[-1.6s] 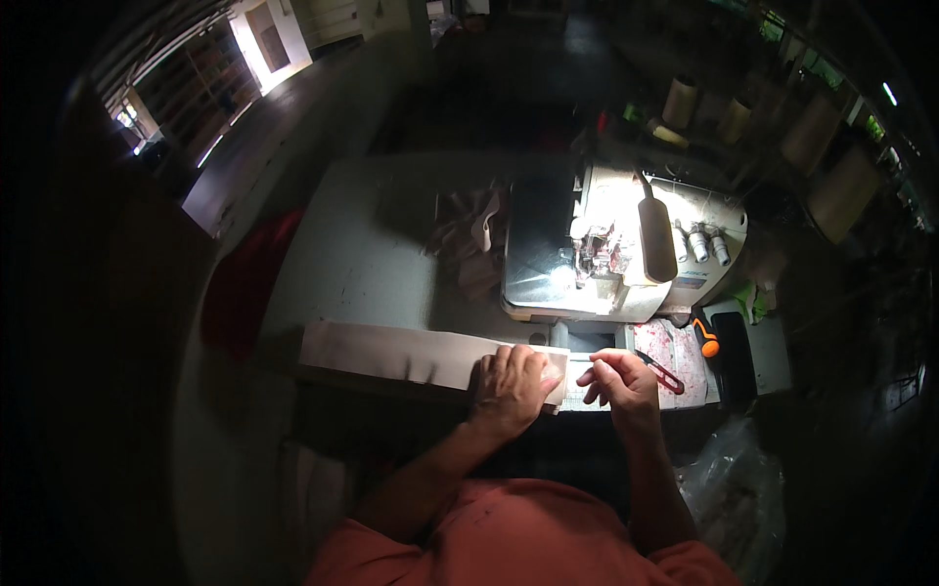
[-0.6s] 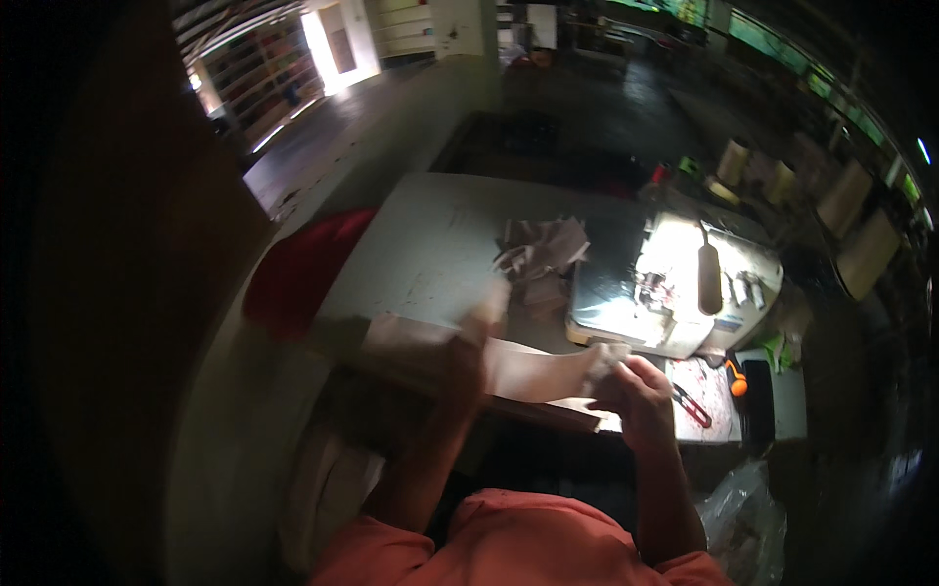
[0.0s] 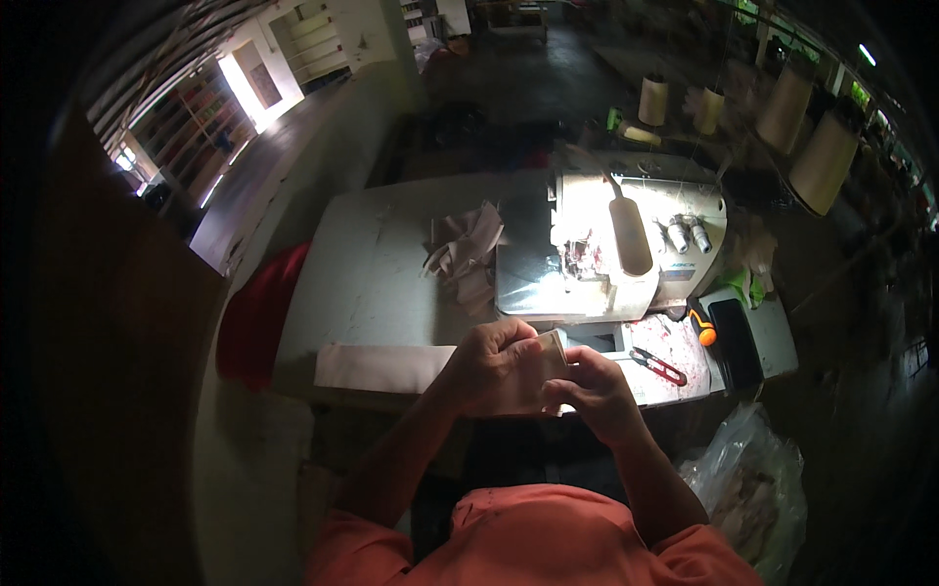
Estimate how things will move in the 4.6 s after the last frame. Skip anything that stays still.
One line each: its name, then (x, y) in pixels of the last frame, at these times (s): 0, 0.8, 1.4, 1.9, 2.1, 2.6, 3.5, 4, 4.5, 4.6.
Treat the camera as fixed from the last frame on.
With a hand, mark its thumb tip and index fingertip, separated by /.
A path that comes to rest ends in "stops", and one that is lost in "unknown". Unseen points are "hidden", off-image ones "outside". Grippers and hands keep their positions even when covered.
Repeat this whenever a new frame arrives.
beige fabric strip: (516, 381) (538, 326) (491, 266) (480, 253) stops
beige fabric strip: (403, 368) (403, 368) (403, 368) (403, 368) (440, 370) (424, 374) (472, 387) (522, 382) (529, 364) (531, 360)
left hand: (540, 342)/(535, 349) (543, 296)/(550, 287) (532, 279)/(539, 263) (543, 379)/(537, 370) (544, 380)/(534, 376) (529, 373)/(524, 376) (563, 412)/(535, 331) (542, 351)/(536, 355) (552, 327)/(538, 331) (559, 316)/(543, 316)
right hand: (552, 383)/(546, 375) (563, 337)/(559, 324) (583, 336)/(574, 325) (615, 361)/(607, 353) (604, 366)/(596, 358) (553, 375)/(553, 374) (553, 377)/(543, 373) (551, 388)/(557, 340) (559, 369)/(561, 329) (562, 357)/(566, 324)

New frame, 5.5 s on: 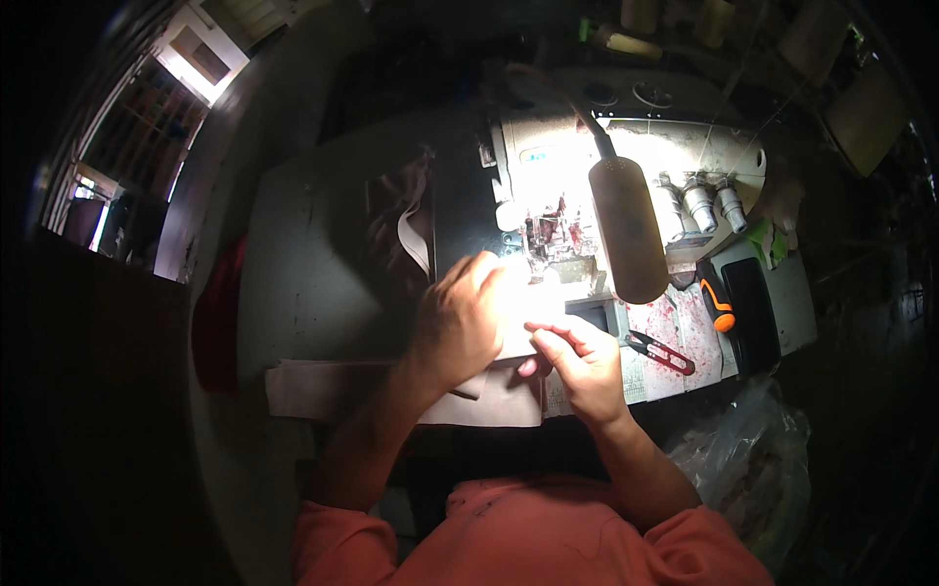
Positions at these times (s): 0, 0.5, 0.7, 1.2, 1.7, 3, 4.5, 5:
beige fabric strip: (511, 325) (473, 285) (436, 249) (365, 253) stops
beige fabric strip: (374, 390) (374, 390) (374, 390) (374, 390) (388, 385) (482, 427) (492, 303) (450, 215)
left hand: (504, 299)/(511, 284) (504, 311)/(509, 292) (493, 253)/(495, 234) (515, 368)/(504, 367) (500, 380)/(500, 382) (507, 410)/(505, 377) (508, 307)/(514, 290) (456, 180)/(452, 171)
right hand: (539, 339)/(526, 326) (539, 326)/(527, 308) (559, 339)/(546, 324) (609, 365)/(596, 355) (513, 390)/(518, 387) (517, 438)/(512, 404) (535, 326)/(527, 308) (602, 356)/(590, 343)

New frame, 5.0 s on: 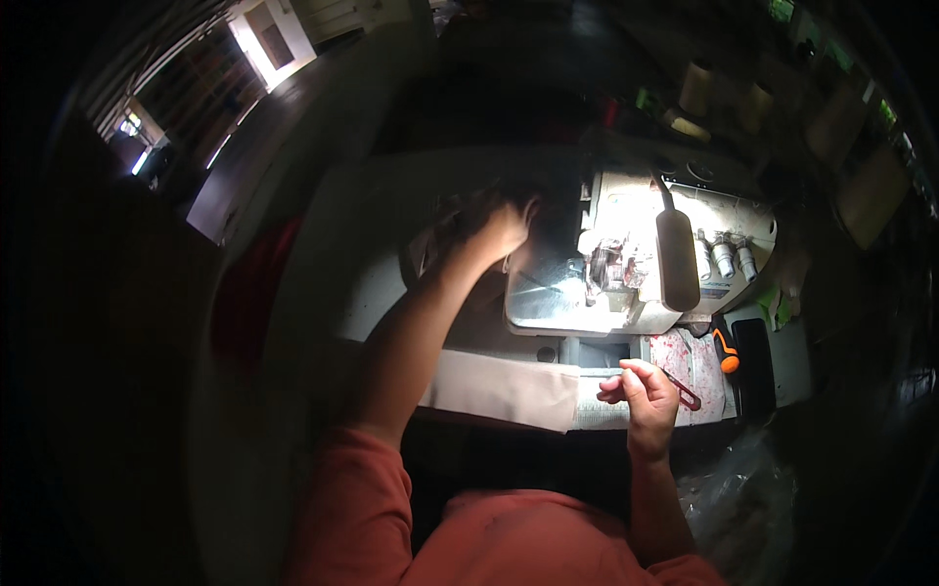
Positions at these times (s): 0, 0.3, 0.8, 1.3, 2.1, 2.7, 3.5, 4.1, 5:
beige fabric strip: (514, 242) (484, 239) (484, 239) (484, 239) (484, 239) (484, 239) (484, 239) hidden hidden
beige fabric strip: (455, 382) (455, 382) (434, 393) (470, 405) (534, 409) (546, 386) (553, 328) (526, 251) (459, 234)
beige fabric strip: hidden hidden hidden (392, 369) (392, 369) (392, 369) (392, 369) (392, 369) (434, 373)
left hand: (528, 212)/(525, 204) (550, 388)/(541, 389) (486, 418)/(498, 409) (499, 406)/(484, 348) (551, 375)/(546, 370) (564, 353)/(561, 323) (566, 302)/(566, 291) (539, 229)/(539, 216) (516, 413)/(515, 408)
right hand: (628, 375)/(619, 364) (631, 387)/(623, 378) (554, 386)/(558, 385) (568, 376)/(553, 388) (567, 409)/(564, 385) (576, 388)/(579, 365) (584, 343)/(574, 331) (614, 372)/(605, 362) (546, 390)/(540, 387)

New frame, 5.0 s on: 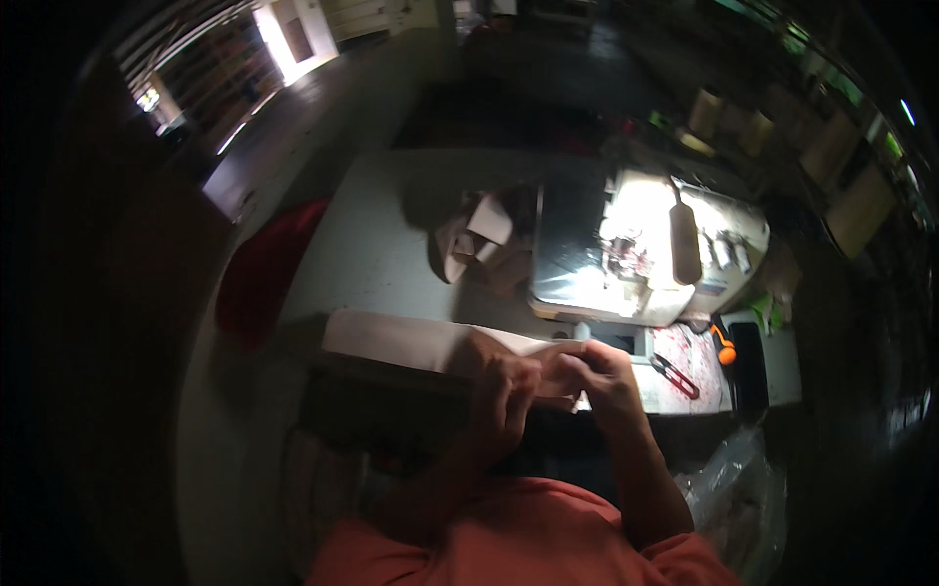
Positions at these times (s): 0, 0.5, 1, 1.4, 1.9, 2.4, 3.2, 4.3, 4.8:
beige fabric strip: (455, 349) (466, 348) (543, 370) (544, 366) (561, 326) (553, 322) (501, 227) stops
beige fabric strip: hidden hidden (427, 345) (427, 345) (427, 345) (427, 345) (427, 345) (491, 363) (549, 376)
left hand: (537, 383)/(535, 381) (337, 309)/(356, 277) (582, 383)/(566, 310) (576, 334)/(572, 334) (598, 302)/(598, 293) (586, 284)/(590, 276) (559, 271)/(556, 264) (446, 333)/(440, 291) (581, 353)/(579, 330)
right hand: (567, 362)/(561, 361) (605, 347)/(597, 357) (579, 381)/(574, 367) (579, 383)/(579, 371) (592, 342)/(602, 325) (593, 329)/(590, 316) (637, 370)/(627, 362) (586, 348)/(575, 355) (587, 382)/(577, 364)

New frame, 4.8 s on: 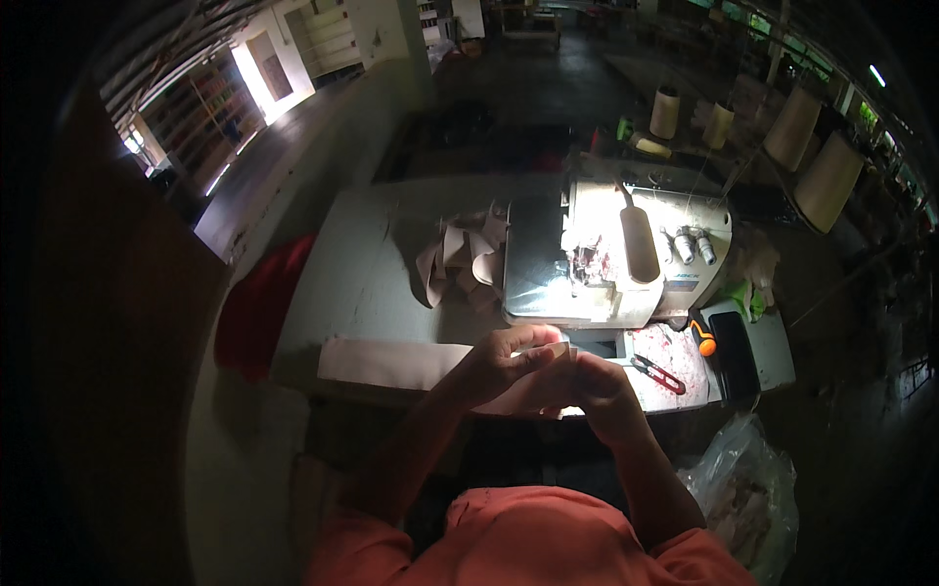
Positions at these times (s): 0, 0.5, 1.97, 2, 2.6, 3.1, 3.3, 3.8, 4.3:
beige fabric strip: (528, 384) (537, 361) (473, 259) stops
beige fabric strip: (411, 365) (411, 365) (411, 365) (411, 365) (438, 368) (440, 367) (443, 361) (491, 373) (537, 374)
left hand: (553, 358)/(552, 338) (557, 324)/(547, 325) (523, 275)/(519, 273) (530, 314)/(525, 310) (551, 378)/(542, 375) (483, 384)/(493, 392) (325, 349)/(345, 326) (570, 408)/(554, 342) (543, 340)/(549, 342)
right hand: (562, 385)/(551, 369) (564, 364)/(560, 338) (621, 367)/(612, 360) (620, 368)/(611, 360) (605, 370)/(597, 363) (547, 357)/(549, 360) (581, 348)/(576, 349) (569, 365)/(554, 365) (562, 380)/(558, 375)

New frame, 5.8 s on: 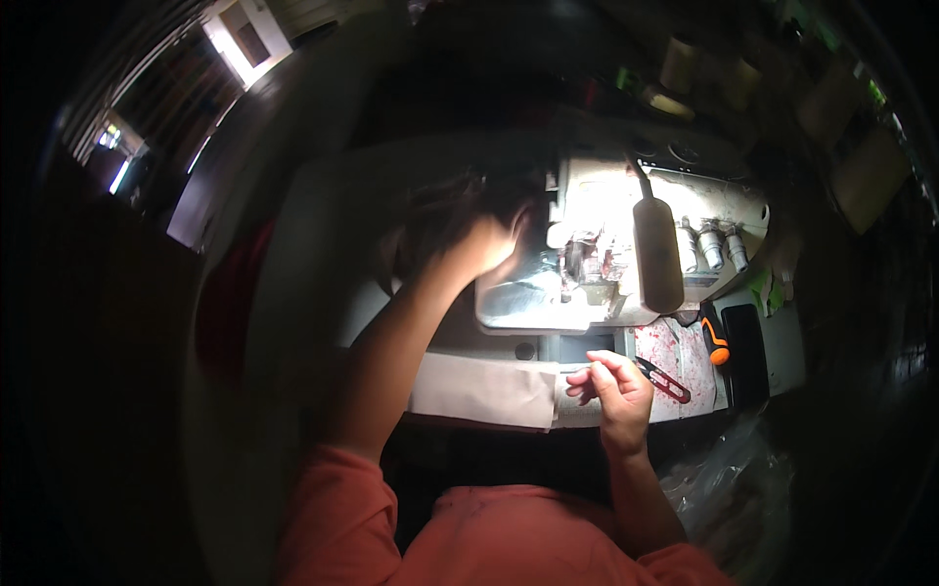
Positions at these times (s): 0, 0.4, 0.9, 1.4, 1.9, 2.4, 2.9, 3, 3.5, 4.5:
beige fabric strip: (491, 249) (449, 245) stops
beige fabric strip: (440, 388) (440, 388) (399, 389) (400, 394) (425, 433) (512, 432) (533, 372) (537, 367) (537, 366) (527, 288)
left hand: (521, 226)/(521, 208) (534, 393)/(525, 388) (532, 386)/(522, 384) (299, 358)/(325, 332) (544, 432)/(523, 366) (534, 380)/(532, 376) (556, 318)/(547, 310) (561, 315)/(553, 304) (550, 319)/(541, 310) (537, 325)/(547, 308)
right hand: (598, 369)/(589, 356) (614, 386)/(603, 375) (592, 385)/(585, 377) (575, 374)/(570, 369) (555, 398)/(532, 392) (545, 412)/(545, 403) (563, 359)/(551, 361) (564, 356)/(558, 350) (563, 366)/(578, 327) (561, 336)/(551, 320)

